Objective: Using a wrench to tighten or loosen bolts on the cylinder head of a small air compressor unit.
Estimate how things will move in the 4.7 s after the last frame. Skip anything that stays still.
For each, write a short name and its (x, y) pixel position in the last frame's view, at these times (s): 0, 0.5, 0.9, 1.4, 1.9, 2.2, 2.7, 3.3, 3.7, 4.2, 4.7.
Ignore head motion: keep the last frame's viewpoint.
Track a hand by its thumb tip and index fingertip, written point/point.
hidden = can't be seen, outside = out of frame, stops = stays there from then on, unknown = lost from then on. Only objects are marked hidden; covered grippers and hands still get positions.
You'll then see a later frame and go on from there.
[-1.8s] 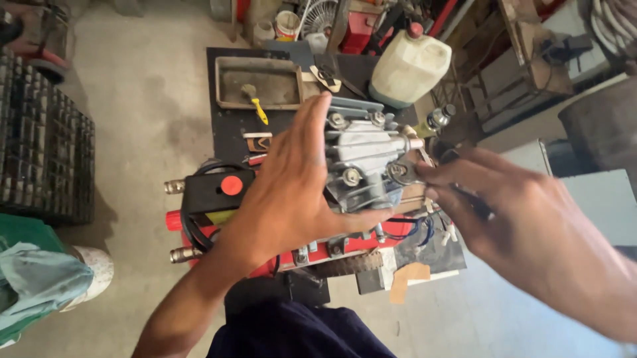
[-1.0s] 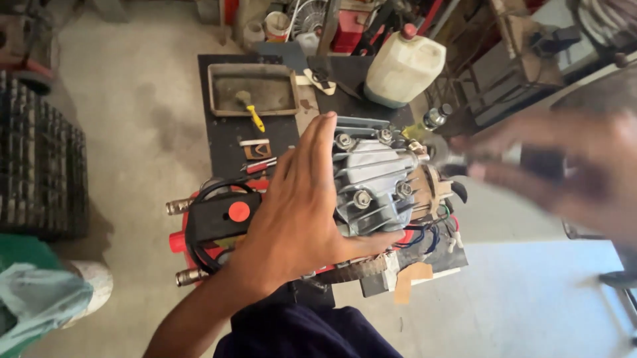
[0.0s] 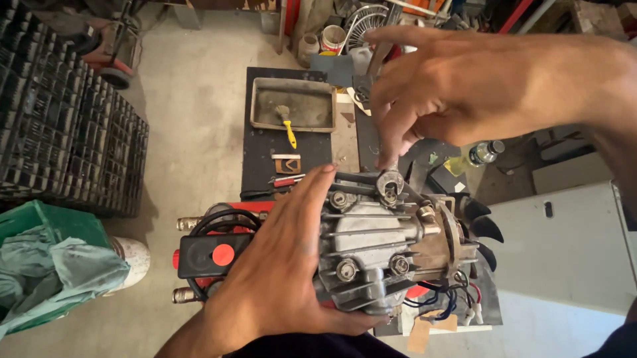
steel open-end wrench: (398, 124) (424, 146) (431, 156) (449, 158) (463, 176) (468, 189) (483, 178) (355, 144) (401, 205) (382, 157) (356, 209)
left hand: (379, 329)/(328, 171) (381, 331)/(327, 173) (383, 331)/(327, 173) (382, 331)/(326, 173) (384, 333)/(326, 170) (383, 336)/(328, 169) (373, 346)/(320, 171) (367, 349)/(291, 169) (366, 347)/(300, 170) (371, 351)/(304, 175) (374, 352)/(301, 175)
right hand: (433, 133)/(394, 167) (445, 154)/(398, 174) (461, 159)/(401, 181) (471, 179)/(406, 184) (484, 200)/(410, 184) (484, 211)/(417, 182) (455, 183)/(419, 165) (374, 153)/(351, 173) (382, 223)/(371, 198) (386, 166)/(360, 175) (388, 209)/(339, 229)

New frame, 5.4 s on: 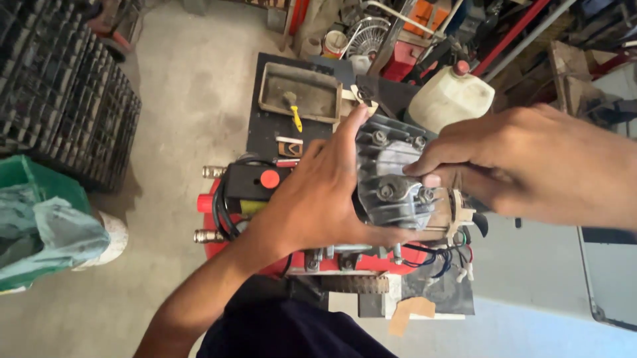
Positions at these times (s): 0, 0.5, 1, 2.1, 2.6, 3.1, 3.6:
steel open-end wrench: (443, 175) (435, 199) (470, 291) (258, 312) (278, 342) (311, 206) (348, 162)
left hand: (410, 246)/(359, 105) (340, 302)/(309, 172) (165, 200)/(176, 188) (275, 50)/(281, 52) (327, 77)/(335, 82) (378, 92)/(451, 100) (374, 140)/(451, 145)
right hand: (446, 176)/(416, 177) (424, 199)/(419, 189) (462, 291)/(469, 259) (270, 337)/(286, 337) (273, 340)/(292, 349) (307, 203)/(331, 209) (330, 172)/(370, 152)

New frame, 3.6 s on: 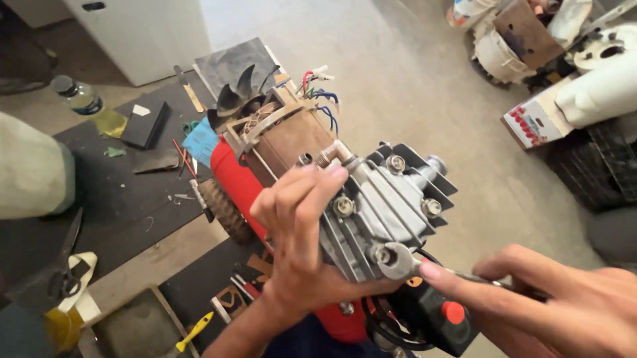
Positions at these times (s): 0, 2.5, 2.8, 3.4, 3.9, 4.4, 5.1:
steel open-end wrench: (468, 280) (456, 191) (453, 189) (433, 179) (448, 229) (461, 219) (460, 252)
left hand: (412, 272)/(337, 178) (405, 245)/(337, 170) (406, 235)/(336, 169) (405, 236)/(335, 168) (401, 254)/(335, 170) (399, 252)/(336, 170) (394, 243)/(335, 171)
right hand: (484, 288)/(429, 265) (431, 203)/(402, 224) (441, 232)/(461, 203) (434, 174)/(394, 209) (474, 242)/(420, 242) (460, 216)/(405, 218) (472, 274)/(411, 263)

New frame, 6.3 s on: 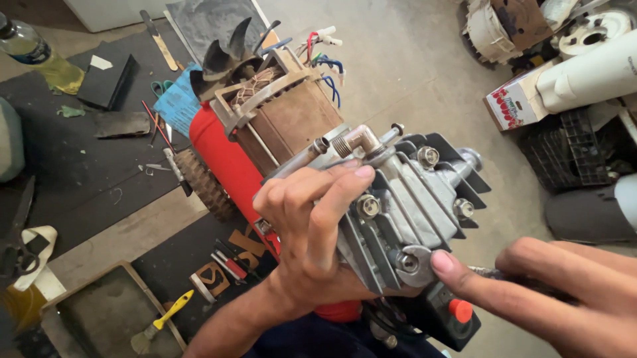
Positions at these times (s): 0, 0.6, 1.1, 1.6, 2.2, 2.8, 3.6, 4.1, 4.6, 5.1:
steel open-end wrench: (488, 273) (585, 181) (545, 176) (547, 172) (550, 168) (572, 162) hidden hidden (542, 206) (525, 241)
left hand: (429, 260)/(359, 175) (446, 274)/(367, 175) (445, 254)/(359, 168) (450, 259)/(362, 169) (446, 255)/(363, 171) (451, 258)/(362, 168) (450, 249)/(363, 166) (444, 258)/(359, 165) (442, 268)/(359, 169) (441, 274)/(358, 173)
right hand: (503, 302)/(438, 262) (578, 199)/(538, 155) (602, 167)/(550, 162) unknown

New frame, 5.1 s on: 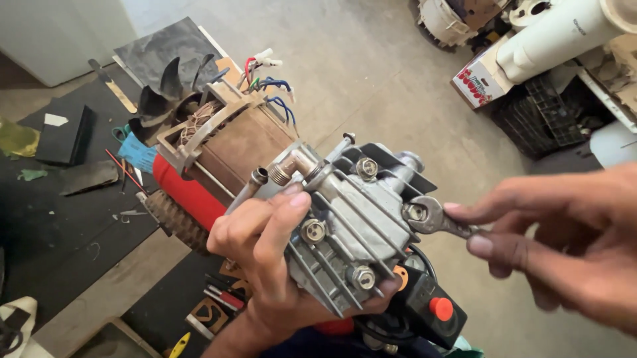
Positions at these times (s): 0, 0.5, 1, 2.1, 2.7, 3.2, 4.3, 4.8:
steel open-end wrench: (478, 235) (471, 263) (493, 157) (454, 146) (452, 148) (462, 161) hidden (412, 161)
left hand: (399, 286)/(298, 202) (397, 281)/(292, 206) (399, 284)/(295, 205) (403, 271)/(297, 196) (403, 274)/(296, 193) (403, 271)/(294, 195) (404, 273)/(295, 195) (402, 265)/(294, 195)
right hand: (471, 241)/(448, 219) (484, 260)/(464, 234) (489, 162)/(443, 169) (427, 156)/(425, 162) (458, 137)/(449, 148) (474, 149)/(476, 156) unknown

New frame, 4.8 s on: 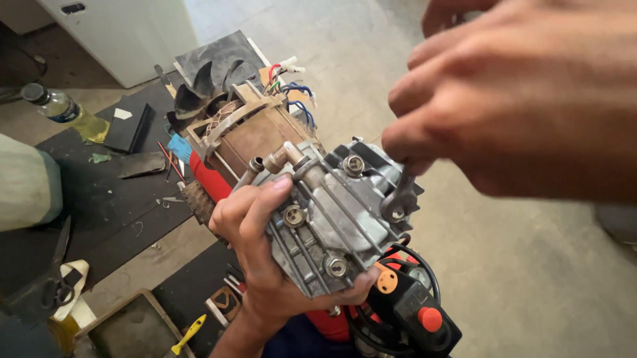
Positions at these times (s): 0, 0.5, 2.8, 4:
steel open-end wrench: (410, 169) (422, 168) (404, 172) (424, 167)
right hand: (563, 125)/(567, 148) (451, 134)/(453, 167) (603, 138)/(590, 158) (474, 134)/(475, 158)

